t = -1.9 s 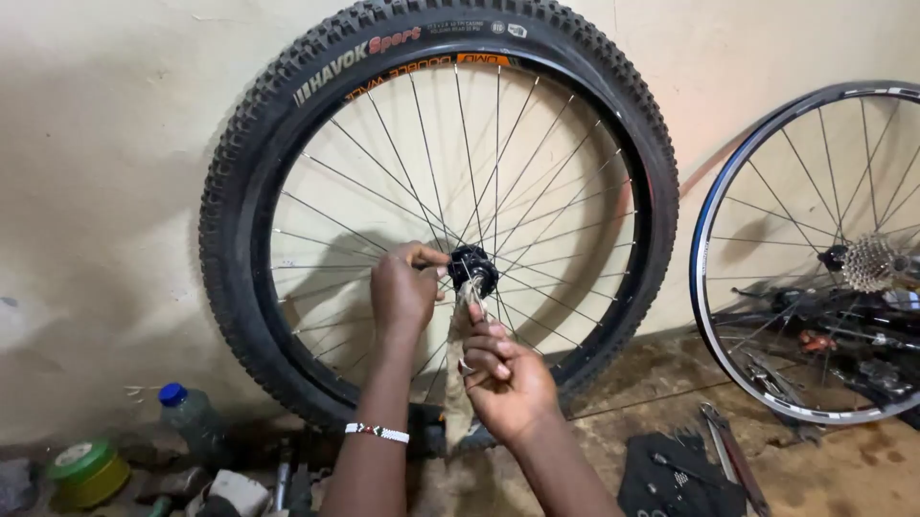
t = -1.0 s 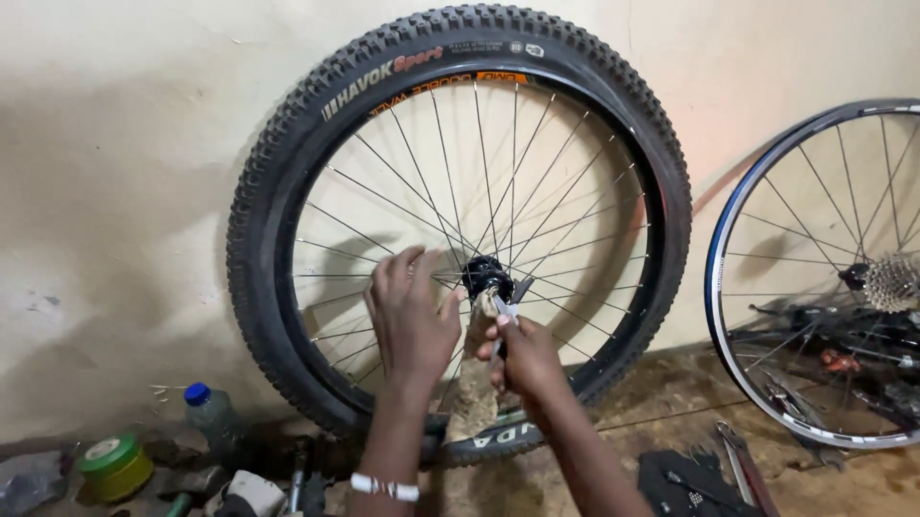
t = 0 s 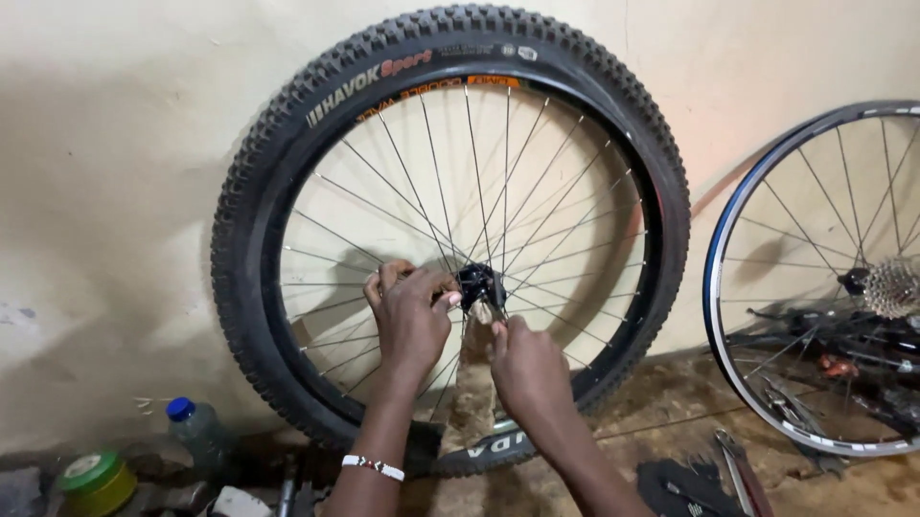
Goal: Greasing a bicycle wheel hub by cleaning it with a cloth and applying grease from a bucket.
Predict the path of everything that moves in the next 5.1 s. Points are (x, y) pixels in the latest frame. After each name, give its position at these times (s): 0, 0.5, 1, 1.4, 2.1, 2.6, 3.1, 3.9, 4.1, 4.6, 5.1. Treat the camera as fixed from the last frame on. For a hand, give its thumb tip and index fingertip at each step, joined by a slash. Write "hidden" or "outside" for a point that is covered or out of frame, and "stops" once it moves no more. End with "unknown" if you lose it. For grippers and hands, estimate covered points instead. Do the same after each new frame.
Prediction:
dirty beige cloth strip: (471, 381) (473, 379) (474, 377) (474, 381) (478, 382) (476, 377) (475, 374) (471, 375) (467, 390) (468, 387) (478, 318)
metal scissors: (500, 316) (511, 327) (512, 329) (510, 329) (514, 342) (510, 334) (506, 327) (498, 321) (495, 317) stops
left hand: (452, 297)/(455, 299) (453, 296)/(453, 297) (452, 296)/(453, 300) (460, 296)/(455, 295) (481, 310)/(453, 300) (479, 300)/(448, 301) (464, 296)/(449, 299) (468, 305)/(451, 299) (467, 304)/(450, 298) (461, 299)/(455, 295) (455, 293)/(452, 294)
right hand: (497, 329)/(507, 349) (514, 342)/(520, 363) (513, 340)/(506, 377) (510, 345)/(509, 379) (515, 356)/(503, 385) (508, 348)/(498, 378) (507, 340)/(492, 370) (499, 333)/(482, 354) (494, 326)/(473, 343) (478, 324)/(474, 334) (480, 334)/(490, 323)

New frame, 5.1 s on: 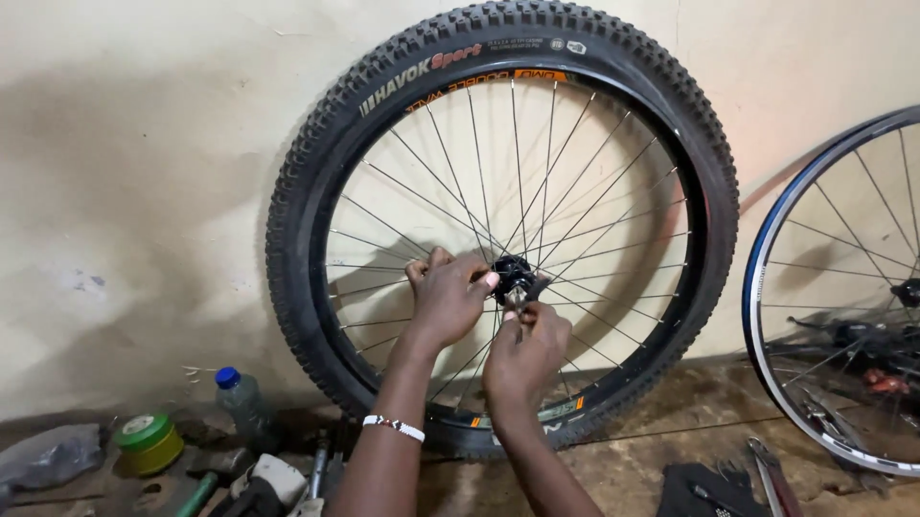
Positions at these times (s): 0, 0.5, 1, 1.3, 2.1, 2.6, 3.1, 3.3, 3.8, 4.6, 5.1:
dirty beige cloth strip: (513, 304) (505, 359) (507, 364) (514, 363) (503, 361) (527, 355) (509, 354) (510, 353) (508, 355) (508, 359) (509, 347)
metal scissors: (523, 304) (528, 291) (531, 293) (534, 294) (526, 302) (532, 297) (539, 316) (543, 319) (537, 329) (548, 313) (543, 330)
left hand: (491, 280)/(488, 280) (495, 243)/(493, 281) (492, 247)/(493, 270) (500, 247)/(494, 271) (500, 247)/(494, 278) (493, 238)/(497, 273) (493, 243)/(491, 281) (491, 249)/(493, 278) (492, 249)/(492, 286) (497, 248)/(493, 278) (493, 252)/(492, 262)
right hand: (515, 320)/(525, 310) (524, 300)/(529, 295) (521, 303)/(524, 300) (535, 308)/(535, 300) (525, 312)/(525, 310) (537, 303)/(531, 297) (537, 328)/(541, 320) (544, 339)/(546, 325) (538, 344)/(535, 332) (559, 326)/(552, 310) (542, 341)/(550, 329)

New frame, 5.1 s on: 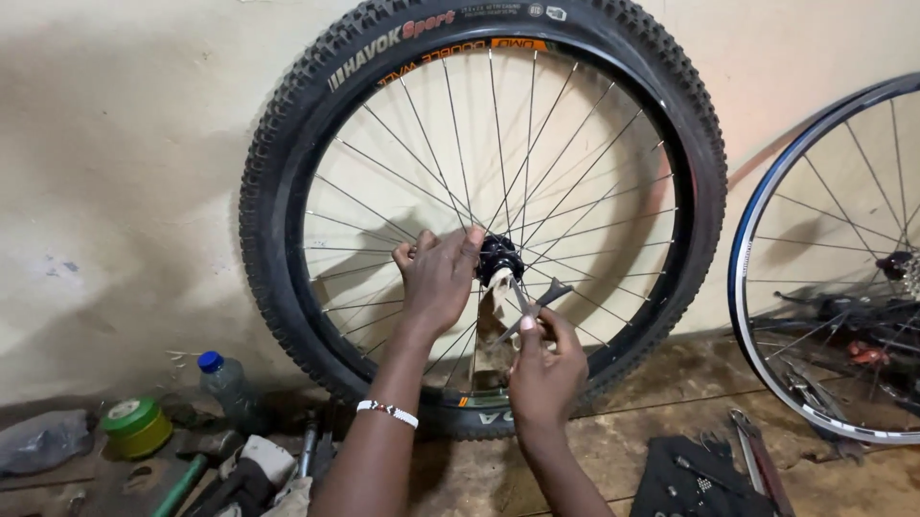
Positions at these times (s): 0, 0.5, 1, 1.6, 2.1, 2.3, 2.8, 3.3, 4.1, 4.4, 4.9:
left hand: (476, 234)/(477, 244) (484, 233)/(480, 244) (478, 238)/(474, 249) (474, 235)/(475, 238) (501, 270)/(482, 251) (522, 318)/(483, 265) (492, 278)/(478, 265) (487, 276)/(474, 272) (468, 262)/(473, 255) (470, 259)/(471, 262) (471, 262)/(473, 263)
right hand: (528, 324)/(536, 311) (542, 319)/(533, 304) (521, 330)/(514, 307) (543, 331)/(548, 314) (540, 334)/(547, 322) (541, 331)/(540, 317) (533, 334)/(538, 321) (535, 321)/(534, 308) (535, 319)/(538, 307) (527, 318)/(526, 302) (527, 326)/(531, 303)

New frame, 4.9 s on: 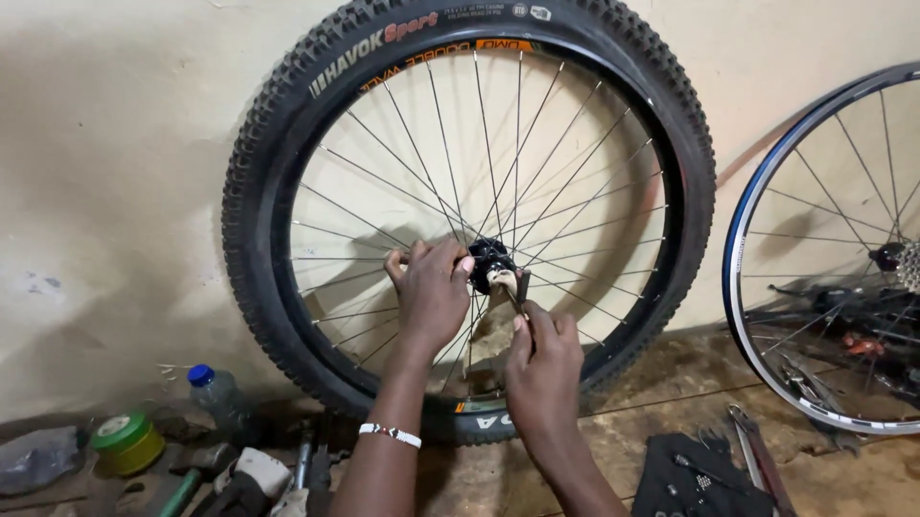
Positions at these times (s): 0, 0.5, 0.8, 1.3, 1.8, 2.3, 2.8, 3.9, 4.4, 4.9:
metal scissors: (520, 306) (524, 302) (508, 284) (521, 312) (509, 286) (520, 311) (516, 297) (524, 305) (534, 311) (538, 304)
left hand: (464, 263)/(466, 265) (464, 264)/(467, 265) (469, 260)/(468, 264) (477, 276)/(466, 273) (480, 275)/(468, 273) (479, 277)/(466, 277) (480, 275)/(472, 266) (487, 292)/(464, 277) (488, 310)/(470, 255) (480, 305)/(467, 245)
right hand: (521, 327)/(525, 304) (525, 321)/(532, 312) (510, 300)/(509, 293) (527, 333)/(527, 323) (512, 311)/(513, 298) (527, 331)/(531, 321) (518, 318)/(522, 307) (526, 319)/(529, 319) (535, 324)/(541, 315) (538, 316)/(538, 308)

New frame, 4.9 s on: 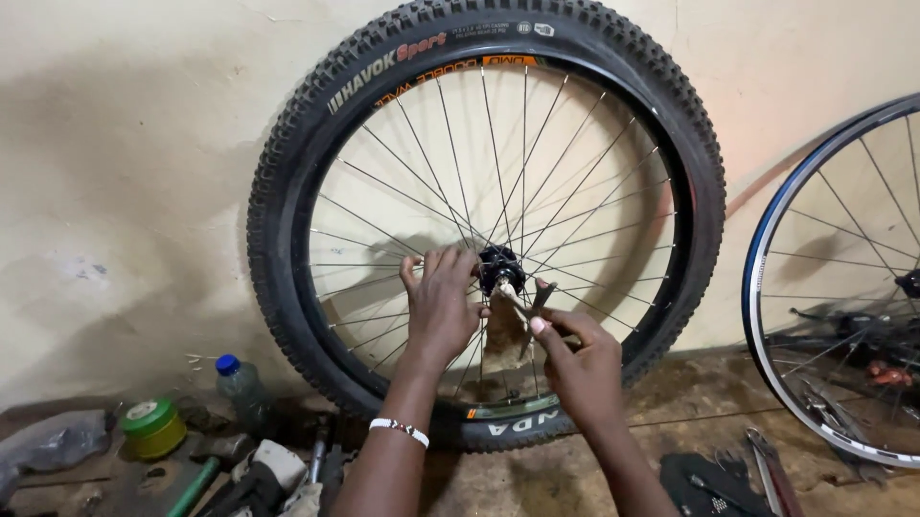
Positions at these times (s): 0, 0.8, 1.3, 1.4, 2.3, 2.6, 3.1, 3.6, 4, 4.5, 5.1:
dirty beige cloth strip: (505, 330) (502, 327) (505, 323) (505, 323) (509, 325) (508, 319) (537, 268) (535, 288) (526, 278) (524, 285) (500, 296)
metal scissors: (532, 314) (542, 298) (569, 333) (583, 349) (540, 467) stops
left hand: (485, 313)/(474, 254) (478, 307)/(472, 254) (480, 311)/(470, 260) (484, 308)/(470, 251) (482, 335)/(480, 319) (484, 333)/(484, 326) (490, 302)/(481, 244) (496, 311)/(485, 245) (479, 303)/(483, 248) (487, 302)/(483, 246) (473, 292)/(478, 264)
right hand: (539, 326)/(540, 318) (543, 317)/(538, 311) (569, 345)/(565, 338) (581, 362)/(576, 355) (543, 445)/(550, 446) (508, 356)/(512, 342) (516, 281)/(515, 263) (524, 297)/(527, 296) (479, 293)/(484, 282) (517, 281)/(522, 288) (501, 298)/(497, 298)

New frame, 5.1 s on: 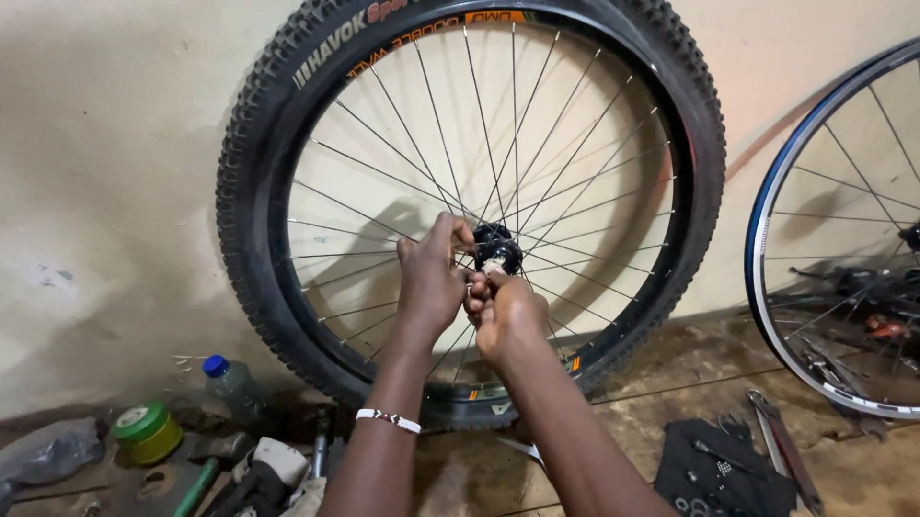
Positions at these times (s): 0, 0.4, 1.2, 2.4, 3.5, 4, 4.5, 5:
dirty beige cloth strip: (492, 273) (481, 266) (483, 250) (476, 252) (516, 323) (526, 296) (499, 267) (521, 408)
left hand: (464, 270)/(467, 240) (462, 272)/(471, 250) (468, 252)/(479, 242) (488, 212)/(472, 251) (490, 208)/(466, 244) (489, 219)/(476, 241) (485, 226)/(473, 246) (480, 226)/(470, 227)
right hand: (493, 276)/(489, 275) (519, 260)/(520, 253) (484, 261)/(498, 240) (481, 259)/(497, 256) (547, 344)/(540, 371) (515, 327)/(524, 331) (495, 272)/(507, 282) (529, 371)/(531, 376)

